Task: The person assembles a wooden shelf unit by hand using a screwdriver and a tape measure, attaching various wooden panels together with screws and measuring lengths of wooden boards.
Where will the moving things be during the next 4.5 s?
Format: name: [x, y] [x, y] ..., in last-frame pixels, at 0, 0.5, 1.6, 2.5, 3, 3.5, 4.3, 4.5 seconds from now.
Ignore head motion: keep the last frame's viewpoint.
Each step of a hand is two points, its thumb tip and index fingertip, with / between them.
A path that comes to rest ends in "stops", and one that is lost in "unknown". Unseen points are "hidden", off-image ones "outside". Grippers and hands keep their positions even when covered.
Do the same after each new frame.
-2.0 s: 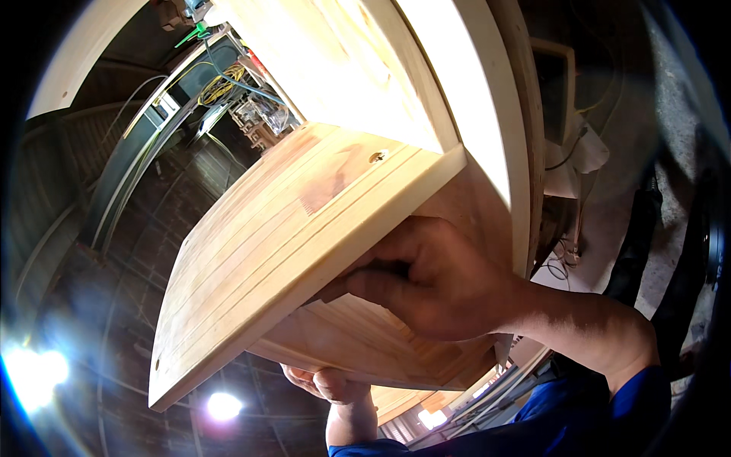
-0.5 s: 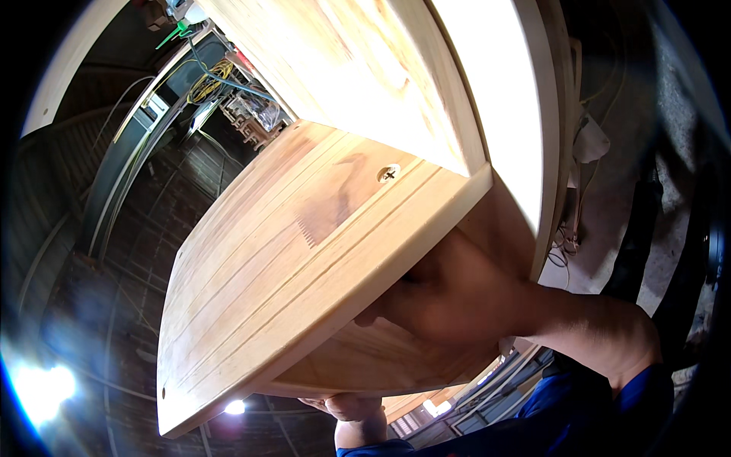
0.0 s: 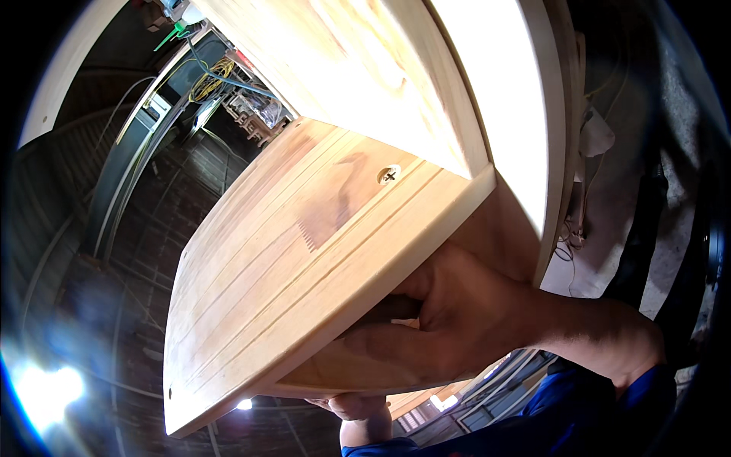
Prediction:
wooden-handled screwdriver: hidden hidden hidden hidden hidden [491, 359] [516, 359] [517, 357]
round metal cam lock: hidden hidden hidden hidden hidden [467, 373] [496, 346] [499, 339]
left hand: [344, 375]/[318, 351] [352, 376]/[325, 353] [347, 364]/[324, 336] [360, 367]/[291, 318] [378, 406]/[365, 372] [457, 370]/[472, 365] [491, 348]/[498, 345] [496, 343]/[502, 338]
right hand: [362, 329]/[329, 310] [356, 316]/[334, 292] [344, 309]/[331, 258] [356, 266]/[325, 243] [373, 280]/[356, 255] [496, 363]/[490, 349] [523, 365]/[517, 354] [522, 364]/[520, 352]

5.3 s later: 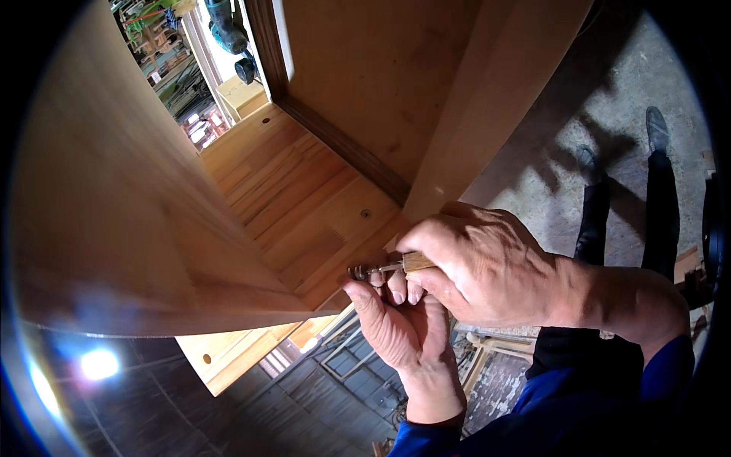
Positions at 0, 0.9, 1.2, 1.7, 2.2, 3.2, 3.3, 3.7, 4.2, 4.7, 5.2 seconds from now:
wooden-handled screwdriver: [409, 263] [306, 274] [305, 272] [301, 275] [292, 284] hidden hidden hidden [405, 301] [407, 294] [407, 283]
round metal cam lock: [358, 272] [281, 285] [282, 282] [281, 283] [278, 288] hidden hidden hidden hidden hidden hidden
round metal cam lock: hidden hidden hidden hidden hidden hidden hidden hidden [369, 296] [382, 287] [384, 276]
left hand: [341, 289]/[359, 269] [305, 312]/[309, 298] [307, 308]/[300, 278] [311, 315]/[307, 285] [330, 354]/[328, 346] [353, 375]/[349, 363] [359, 373]/[355, 360] [375, 347]/[377, 336] [366, 302]/[368, 283] [380, 293]/[382, 278] [381, 285]/[381, 269]
right hand: [423, 281]/[408, 253] [353, 296]/[342, 271] [346, 285]/[342, 267] [333, 283]/[334, 272] [314, 278]/[315, 278] [345, 270]/[355, 253] [356, 268]/[367, 250] [413, 246]/[431, 225] [414, 308]/[407, 299] [416, 301]/[412, 291] [420, 288]/[414, 281]

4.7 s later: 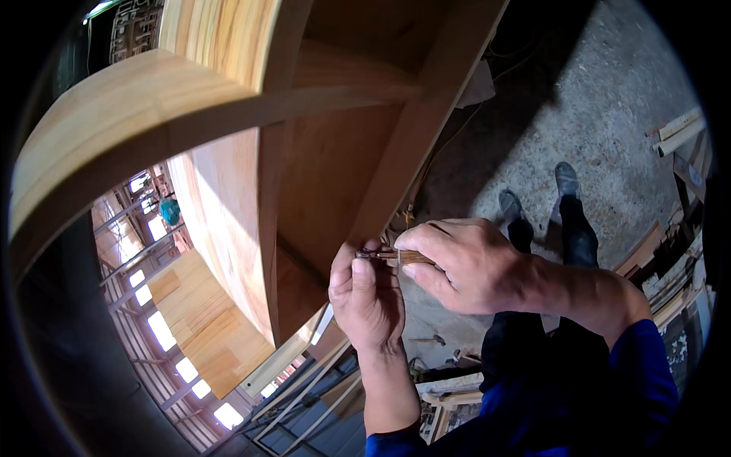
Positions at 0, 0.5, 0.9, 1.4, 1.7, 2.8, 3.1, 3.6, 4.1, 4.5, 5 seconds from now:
wooden-handled screwdriver: [405, 257] [404, 238] [343, 222] [276, 147] hidden hidden hidden [337, 135] [310, 134] [295, 131] [275, 128]
round metal cam lock: [361, 255] [364, 238] [308, 210] hidden hidden hidden hidden hidden hidden [228, 141] [201, 136]
left hand: [359, 264]/[360, 241] [359, 250]/[357, 229] [305, 227]/[306, 200] [258, 157]/[253, 124] [273, 145]/[261, 115] [269, 160]/[238, 133] [266, 163]/[247, 121] [287, 156]/[273, 102] [302, 142]/[304, 109] [301, 132]/[304, 101] [289, 114]/[279, 105]
right hand: [421, 269]/[415, 248] [423, 248]/[417, 230] [373, 244]/[366, 221] [296, 174]/[294, 138] [300, 149]/[300, 102] [335, 130]/[309, 111] [332, 138]/[308, 124] [345, 146]/[321, 111] [340, 113]/[299, 137] [344, 127]/[309, 119] [314, 111]/[291, 136]

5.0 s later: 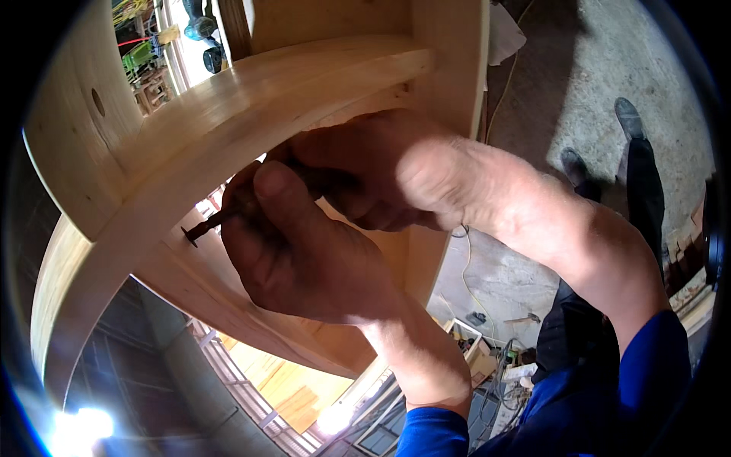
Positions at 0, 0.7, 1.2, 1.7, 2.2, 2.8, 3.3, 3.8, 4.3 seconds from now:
wooden-handled screwdriver: [268, 194] [369, 296] [447, 365] [241, 300] [254, 290] [272, 276] [224, 264] hidden hidden
left hand: [276, 174]/[268, 160] [349, 184]/[333, 171] [435, 376]/[450, 343] [241, 295]/[247, 284] [364, 272]/[357, 282] [274, 253]/[271, 252] [224, 248]/[233, 262] [285, 190]/[285, 183] [294, 181]/[296, 180]
right hand: [304, 159]/[293, 195] [338, 172]/[339, 185] [590, 286]/[568, 258] unknown

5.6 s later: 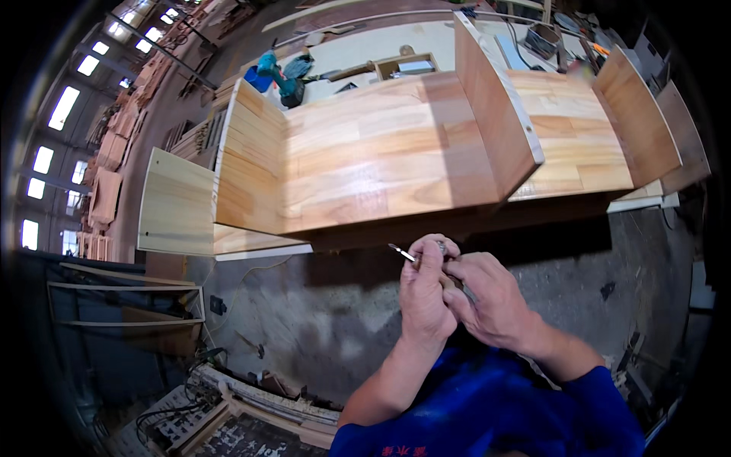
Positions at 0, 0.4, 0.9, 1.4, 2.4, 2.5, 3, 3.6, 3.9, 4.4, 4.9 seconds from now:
wooden-handled screwdriver: [440, 278] [412, 288] [364, 268] [364, 263] [307, 240] [307, 239] [307, 227] [304, 222] stops
round metal cam lock: [441, 246] [359, 258] [336, 254] [341, 255] [295, 232] [296, 231] [287, 213] [291, 212] [293, 212] [297, 212] [301, 213]
left hand: [429, 244]/[441, 242] [345, 253]/[360, 249] [327, 253]/[338, 251] [332, 254]/[344, 248] [295, 234]/[297, 224] [294, 234]/[297, 224] [289, 218]/[291, 208] [293, 215]/[293, 206] [295, 216]/[296, 206] [292, 214]/[293, 203] [298, 215]/[298, 207]
right hand: [454, 294]/[453, 267] [429, 301]/[424, 289] [373, 275]/[377, 272] [375, 267]/[378, 270] [316, 253]/[314, 255] [315, 253]/[313, 255] [312, 235]/[310, 234] [310, 227]/[305, 221] stops

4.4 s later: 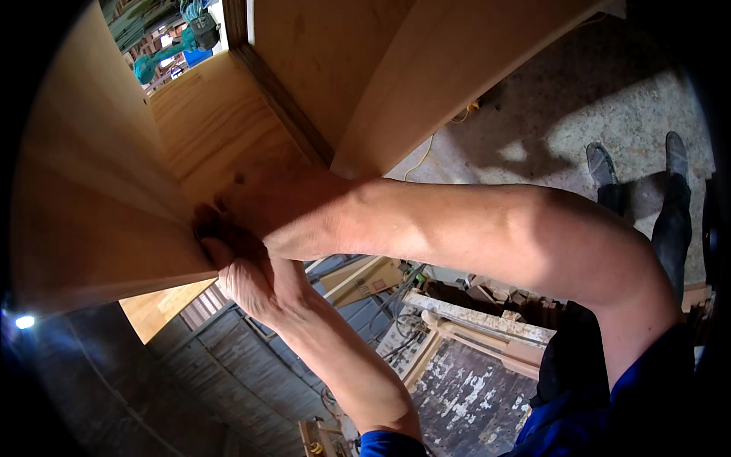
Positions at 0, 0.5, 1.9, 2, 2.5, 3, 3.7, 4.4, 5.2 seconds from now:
left hand: [207, 235]/[205, 208] [220, 222]/[224, 197] [199, 262]/[202, 241] [199, 262]/[202, 242] [212, 267]/[211, 246] [231, 257]/[235, 243] [258, 237]/[263, 226] [164, 361]/[159, 292] unknown
right hand: [250, 226]/[246, 214] [235, 225]/[239, 215] [242, 231]/[236, 219] [245, 237]/[243, 223] [216, 236]/[212, 198] [295, 194]/[289, 162] [358, 214]/[356, 185] [133, 372]/[130, 339] unknown

